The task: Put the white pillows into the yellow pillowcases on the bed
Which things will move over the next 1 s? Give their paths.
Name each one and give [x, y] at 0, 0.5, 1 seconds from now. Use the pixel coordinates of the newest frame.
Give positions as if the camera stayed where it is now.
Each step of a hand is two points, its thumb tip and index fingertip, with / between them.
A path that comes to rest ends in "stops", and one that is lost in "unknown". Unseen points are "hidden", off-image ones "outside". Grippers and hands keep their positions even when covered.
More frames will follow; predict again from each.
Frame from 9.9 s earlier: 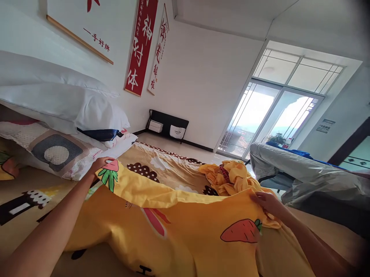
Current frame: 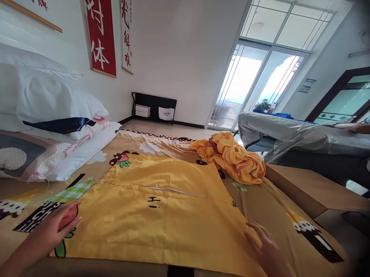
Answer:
left hand: [88, 216]/[95, 195] [137, 204]/[142, 192] [130, 211]/[134, 197]
right hand: [244, 232]/[243, 226] [162, 210]/[164, 197] [223, 226]/[225, 212]

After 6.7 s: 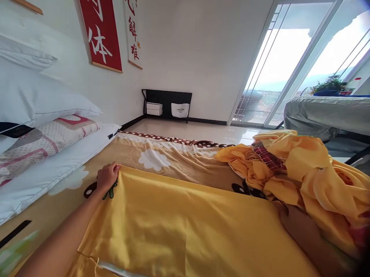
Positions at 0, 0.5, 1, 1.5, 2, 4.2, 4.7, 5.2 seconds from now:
yellow pillowcase with carrot print: [176, 246] [169, 257] [170, 256] [172, 255] outside outside outside outside
left hand: [120, 167]/[119, 170] [172, 197]/[177, 185] [139, 192]/[142, 179] [142, 189]/[143, 178] [128, 205]/[139, 188] unknown
right hand: [272, 203]/[272, 205] [216, 212]/[210, 198] [231, 217]/[229, 205] [235, 210]/[233, 197] [229, 245]/[222, 224] unknown

